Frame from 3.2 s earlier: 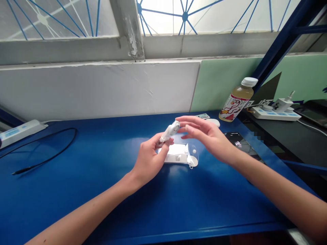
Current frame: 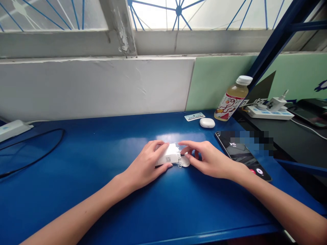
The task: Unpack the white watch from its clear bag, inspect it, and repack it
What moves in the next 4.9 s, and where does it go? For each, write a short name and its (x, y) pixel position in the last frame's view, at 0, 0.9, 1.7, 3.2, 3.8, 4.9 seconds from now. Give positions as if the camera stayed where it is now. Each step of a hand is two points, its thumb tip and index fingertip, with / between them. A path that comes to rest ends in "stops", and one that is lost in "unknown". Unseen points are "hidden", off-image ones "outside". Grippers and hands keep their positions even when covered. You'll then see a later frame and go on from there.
right hand: (189, 157)/(176, 146) (187, 159)/(179, 133) (182, 162)/(178, 151) (181, 166)/(173, 160) (177, 167)/(175, 168) (182, 155)/(175, 159)

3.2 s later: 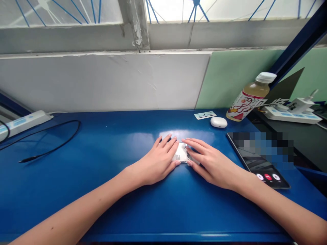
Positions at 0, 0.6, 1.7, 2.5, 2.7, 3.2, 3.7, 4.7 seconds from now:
right hand: (190, 163)/(182, 157) (186, 164)/(183, 165) (191, 153)/(184, 156) (190, 158)/(188, 169) (186, 159)/(182, 166) (190, 151)/(187, 157) (186, 155)/(188, 165) (200, 147)/(188, 137)

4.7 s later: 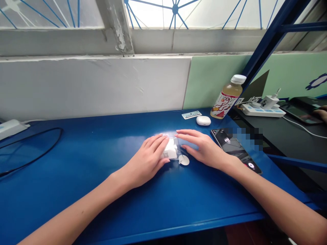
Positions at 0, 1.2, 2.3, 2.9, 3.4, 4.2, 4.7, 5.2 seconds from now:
white wristwatch: hidden (182, 153) (175, 155) (170, 155) (152, 150) (152, 150) (151, 152) (147, 152)
clear plastic bag with white card: (171, 149) (183, 158) (175, 160) (170, 159) (152, 154) (152, 154) (151, 156) (146, 154)
left hand: (169, 158)/(172, 141) (161, 146)/(161, 145) (168, 176)/(169, 144) (166, 179)/(168, 145) (144, 172)/(151, 140) (145, 175)/(147, 140) (143, 177)/(146, 140) (133, 156)/(144, 139)
right hand: (185, 145)/(174, 137) (183, 140)/(182, 141) (180, 176)/(172, 142) (175, 173)/(170, 141) (154, 169)/(151, 139) (155, 171)/(155, 137) (153, 171)/(153, 139) (158, 155)/(155, 141)

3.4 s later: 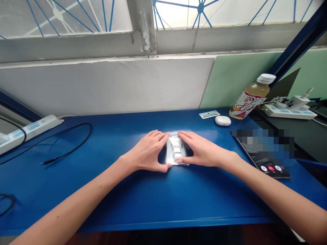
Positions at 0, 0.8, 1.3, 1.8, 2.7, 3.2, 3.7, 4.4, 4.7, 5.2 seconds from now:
clear plastic bag with white card: (176, 150) (176, 149) (175, 151) (170, 149) (172, 147) (170, 146) (170, 147) (167, 149) stops
left hand: (170, 165)/(175, 137) (170, 168)/(169, 136) (168, 170)/(169, 137) (158, 151)/(168, 135) (164, 156)/(167, 143) (164, 156)/(166, 133) (163, 158)/(164, 138) (162, 158)/(164, 140) (161, 158)/(163, 140) (157, 158)/(161, 141)
right hand: (179, 163)/(174, 136) (180, 165)/(177, 134) (178, 165)/(175, 135) (182, 151)/(178, 138) (185, 157)/(176, 141) (179, 142)/(180, 139) (182, 144)/(181, 135) (176, 155)/(176, 140) (181, 148)/(174, 141) (186, 146)/(179, 143)

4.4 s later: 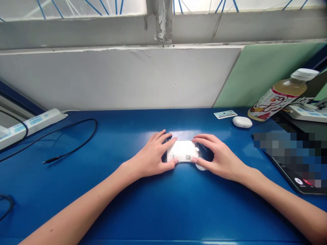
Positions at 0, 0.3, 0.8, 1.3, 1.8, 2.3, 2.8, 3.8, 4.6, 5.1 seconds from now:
white wristwatch: hidden hidden hidden hidden (197, 147) (203, 151) (207, 149) (216, 121) (199, 123) (190, 144)
clear plastic bag with white card: (182, 151) (183, 151) (181, 150) (181, 150) (182, 146) (185, 150) (183, 149) (185, 149) (178, 146) (178, 146)
left hand: (177, 162)/(178, 140) (175, 161)/(177, 140) (172, 161)/(174, 141) (179, 160)/(178, 141) (179, 157)/(178, 139) (181, 160)/(182, 143) (181, 160)/(181, 142) (180, 159)/(177, 133) (183, 146)/(191, 160) (194, 147)/(208, 155)
right hand: (194, 158)/(192, 141) (199, 151)/(190, 142) (204, 148)/(195, 145) (198, 156)/(193, 144) (203, 151)/(199, 146) (200, 159)/(194, 150) (203, 156)/(197, 149) (225, 125)/(215, 119) (184, 117)/(196, 123) (181, 115)/(175, 117)

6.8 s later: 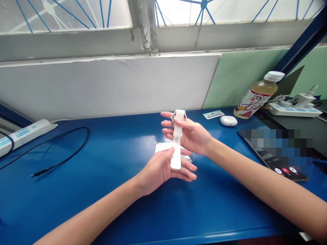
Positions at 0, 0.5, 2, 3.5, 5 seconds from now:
white wristwatch: (178, 133) (182, 125) (177, 140) (187, 144) (185, 149)
clear plastic bag with white card: (166, 148) (166, 148) (166, 148) (174, 152) (175, 151)
left hand: (178, 145)/(192, 154) (183, 153)/(183, 141) (183, 150)/(191, 160) (178, 160)/(178, 145) (175, 160)/(177, 145)
right hand: (173, 118)/(164, 114) (183, 107)/(181, 111) (168, 122)/(157, 120) (199, 149)/(188, 144) (196, 152)/(183, 152)

